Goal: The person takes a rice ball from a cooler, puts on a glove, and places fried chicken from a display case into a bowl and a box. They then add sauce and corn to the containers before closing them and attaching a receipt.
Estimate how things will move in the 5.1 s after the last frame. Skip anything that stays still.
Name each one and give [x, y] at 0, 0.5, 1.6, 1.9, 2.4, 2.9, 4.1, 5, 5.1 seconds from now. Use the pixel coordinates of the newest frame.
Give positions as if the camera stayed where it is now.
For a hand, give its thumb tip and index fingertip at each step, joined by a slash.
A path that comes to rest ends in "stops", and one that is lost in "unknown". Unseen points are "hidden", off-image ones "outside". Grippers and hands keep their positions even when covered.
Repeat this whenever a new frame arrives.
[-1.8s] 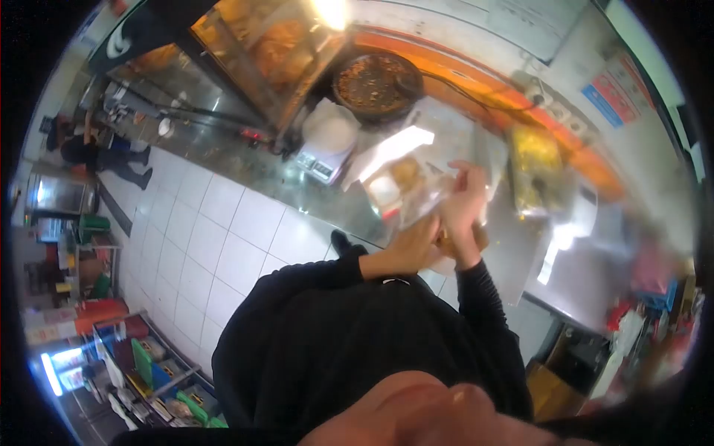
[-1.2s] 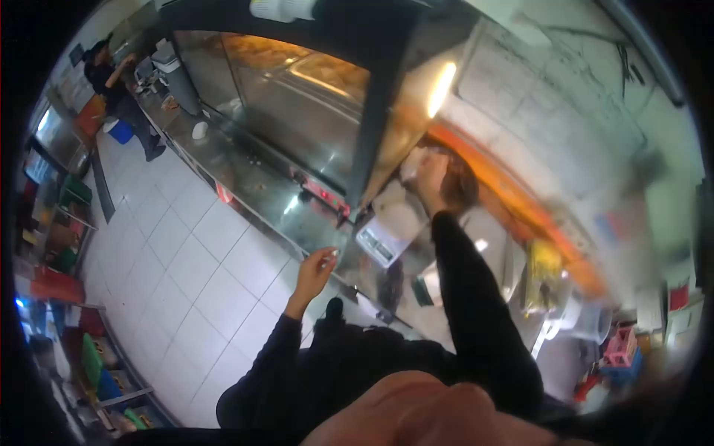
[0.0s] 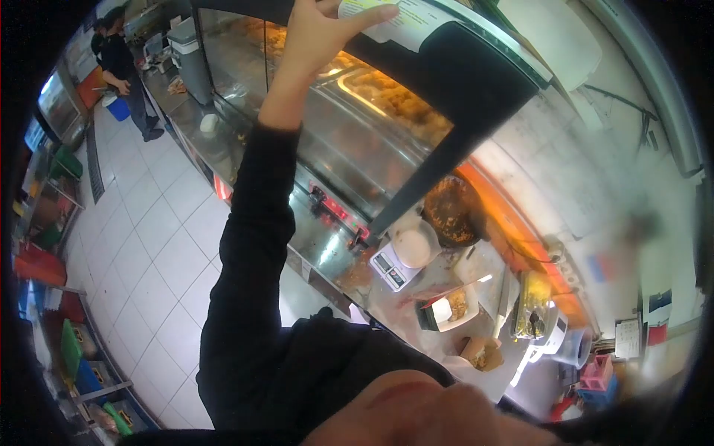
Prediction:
yellow-highlighted order receipt: [366, 16] [421, 79] [499, 372] [493, 358] [495, 333] [506, 326] [504, 321] [504, 329] [503, 331]
white order receipt: [413, 25] [469, 91] [514, 366] [510, 350] [508, 323] [516, 317] [514, 314] [514, 320] [513, 321]
black serving scoop: [535, 321] [535, 321] [535, 321] [536, 321] [530, 315] [539, 300] [535, 292] [528, 317] [526, 322]
left hand: [383, 6]/outside [449, 106]/[427, 39] [517, 375]/[524, 349] [510, 359]/[512, 337] [508, 330]/[509, 311] [518, 322]/[518, 305] [515, 318]/[514, 303] [516, 324]/[516, 308] [515, 325]/[515, 310]
right hand: [424, 343]/[422, 341] [424, 374]/[423, 374] [503, 390]/[505, 387] [535, 338]/[540, 330] [532, 320]/[541, 312] [532, 307]/[546, 304] [535, 299]/[545, 291] [535, 329]/[538, 318] [533, 333]/[535, 322]

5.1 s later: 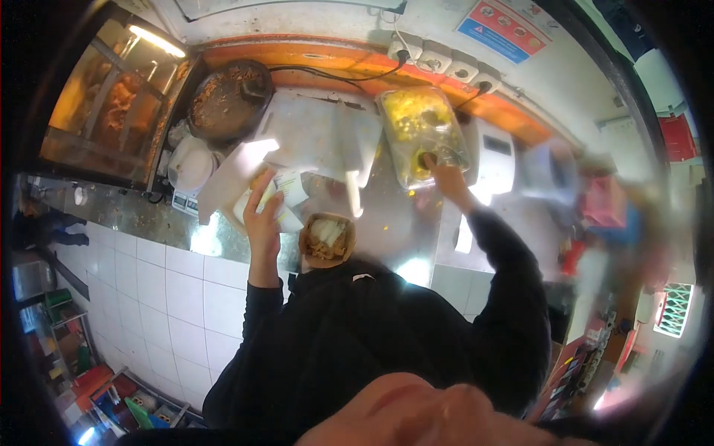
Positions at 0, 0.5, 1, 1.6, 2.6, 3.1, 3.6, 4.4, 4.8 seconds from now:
yellow-highlighted order receipt: [279, 210] [271, 221] [249, 223] [253, 244] [297, 244] [279, 207] [277, 201] [274, 193] [266, 195]
white order receipt: [290, 187] [280, 195] [260, 203] [266, 221] [324, 210] [297, 173] [295, 171] [292, 167] [284, 167]
black serving scoop: [428, 161] [417, 172] [425, 178] [291, 292] [424, 179] [421, 129] [422, 99] [411, 144] [417, 165]
left hand: [281, 195]/[272, 172] [269, 207]/[259, 186] [248, 212]/[233, 192] [256, 237]/[238, 215] [220, 230]/[304, 204] [213, 202]/[274, 174] unknown
right hand: [436, 174]/[431, 156] [428, 167]/[426, 164] [447, 163]/[448, 174] [349, 237]/[338, 222] [442, 176]/[445, 156] [425, 144]/[433, 126] [415, 118]/[428, 107] [421, 158]/[421, 149] [432, 160]/[437, 171]

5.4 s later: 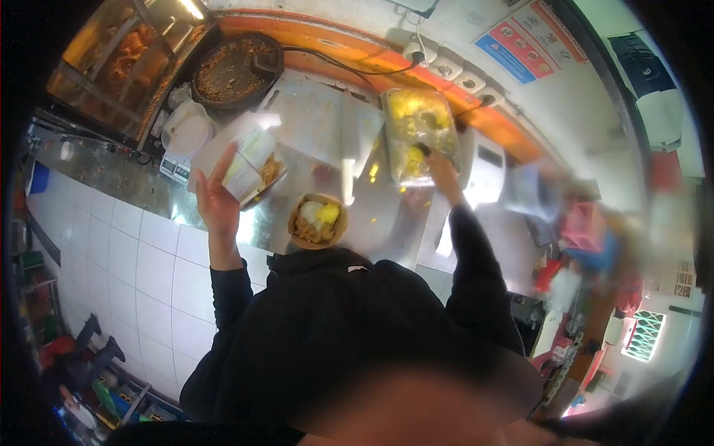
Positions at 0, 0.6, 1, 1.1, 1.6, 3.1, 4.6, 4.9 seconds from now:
yellow-highlighted order receipt: [240, 175] [240, 182] [227, 187] [214, 191] [216, 215] [211, 234] [270, 263] [262, 267]
white order receipt: [257, 146] [256, 151] [239, 156] [224, 162] [217, 191] hidden [300, 236] [289, 242]
brown paper food bowl: [317, 221] [317, 221] [317, 221] [317, 221] [317, 221] [317, 221] hidden [337, 226]
black serving scoop: [422, 151] [414, 165] [420, 158] [426, 153] [281, 160] [235, 178] [437, 160] [437, 160]
left hand: [193, 170]/[232, 146] [194, 176]/[228, 149] [182, 185]/[213, 157] [173, 189]/[203, 161] [212, 210]/[197, 193] [202, 234]/[198, 219] [210, 237]/[284, 220] [210, 243]/[271, 228]
right hand: [425, 159]/[429, 151] [412, 174]/[420, 164] [413, 166]/[418, 158] [417, 159]/[426, 160] [276, 170]/[293, 167] [250, 183]/[234, 166] [372, 248]/[378, 234] [323, 229]/[337, 208]

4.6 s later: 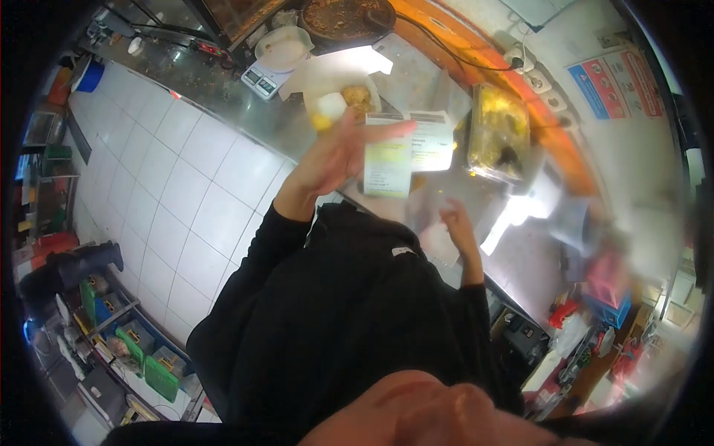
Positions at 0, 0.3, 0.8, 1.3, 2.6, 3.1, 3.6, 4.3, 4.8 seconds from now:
yellow-highlighted order receipt: [387, 158] [372, 163] hidden hidden hidden [509, 265] [506, 290] [569, 286] [582, 285]
white order receipt: [431, 142] [414, 145] hidden hidden hidden hidden hidden [572, 282] [591, 295]
brown paper food bowl: hidden [411, 182] [396, 172] [444, 215] [539, 287] [545, 285] stops
takeaway box with white lid: [339, 96] [339, 96] [339, 96] [340, 103] [524, 258] [533, 259] stops
left hand: [342, 104]/[410, 127] [334, 114]/[392, 132] [303, 111]/[295, 111] [305, 112]/[298, 111] [516, 251]/[507, 249] [516, 260]/[511, 257] [509, 286]/[505, 278] [568, 287]/[576, 270] [582, 288]/[585, 281]
right hand: [440, 212]/[445, 203] [401, 177]/[415, 166] [408, 191]/[421, 171] [454, 242]/[471, 222] [541, 295]/[544, 296] [581, 223]/[580, 219] [589, 222]/[589, 218] [572, 289]/[573, 279] [589, 301]/[598, 288]

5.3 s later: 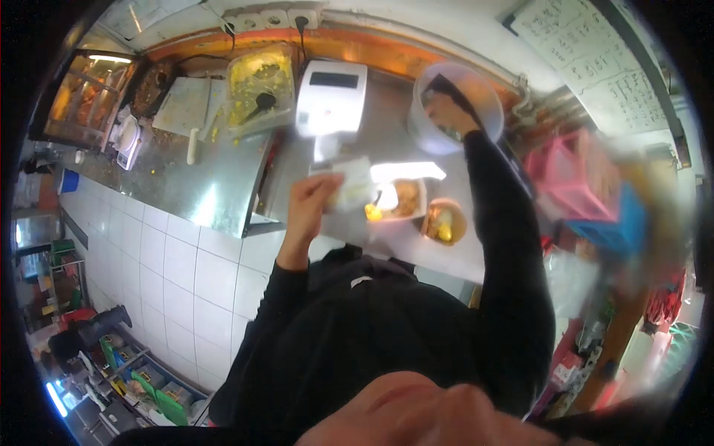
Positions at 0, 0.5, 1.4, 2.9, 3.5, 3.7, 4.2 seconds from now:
yellow-highlighted order receipt: [346, 185] [324, 196] [518, 246] [485, 264] [483, 265] [487, 262] [475, 254]
white order receipt: [359, 178] [341, 189] [533, 243] [492, 259] [490, 260] [493, 257] [483, 251]
small sauce packet: hidden [442, 108] hidden [465, 221] stops
left hand: [335, 181]/[340, 178] [315, 189]/[321, 187] [520, 236]/[518, 227] [481, 265]/[485, 241] [480, 266]/[485, 241] [484, 263]/[488, 239] [471, 256]/[476, 232]
right hand: [433, 116]/[430, 107] [447, 105]/[447, 100] [553, 241]/[558, 241] [546, 192]/[549, 193] [545, 190]/[551, 188] [550, 193]/[553, 191] [566, 213]/[565, 217]

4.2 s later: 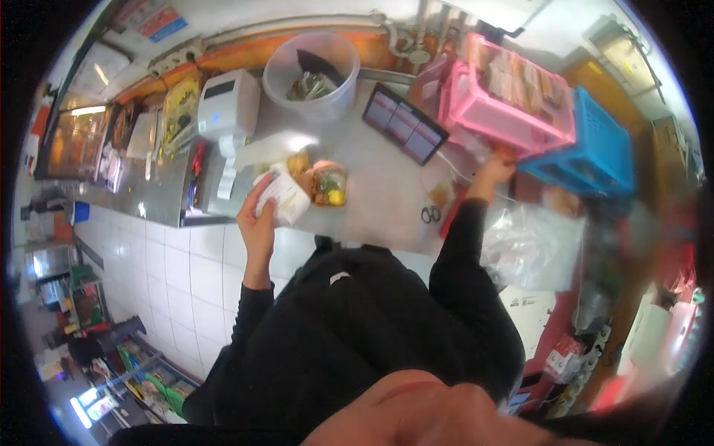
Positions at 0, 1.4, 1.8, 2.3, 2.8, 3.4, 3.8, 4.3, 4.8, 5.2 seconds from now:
yellow-highlighted order receipt: [278, 201] [222, 191] [193, 183] [186, 193] [191, 192] [200, 192] [246, 204] [219, 209] [214, 207] [224, 205]
white order receipt: [291, 196] [157, 219] [140, 228] [132, 239] [141, 236] [151, 233] [163, 224] [348, 191] [286, 209] [286, 209]
black pen: hidden [264, 189] [259, 211] [243, 220] [248, 222] [254, 231] [274, 211] [379, 175] [361, 151] [273, 227]
left hand: [271, 202]/[269, 177] [222, 191]/[226, 149] [199, 185]/[214, 160] [183, 191]/[210, 160] [188, 190]/[219, 161] [200, 187]/[227, 167] [238, 186]/[259, 174] [202, 190]/[232, 167] [197, 188]/[230, 165] [201, 180]/[227, 154]
right hand: [502, 150]/[507, 157] [244, 196]/[254, 187] [260, 180]/[256, 175] [229, 217]/[226, 206] [228, 222]/[228, 218] [237, 225]/[237, 221] [254, 194]/[264, 179] [379, 174]/[385, 168] [358, 159]/[365, 164] [245, 228]/[260, 217]

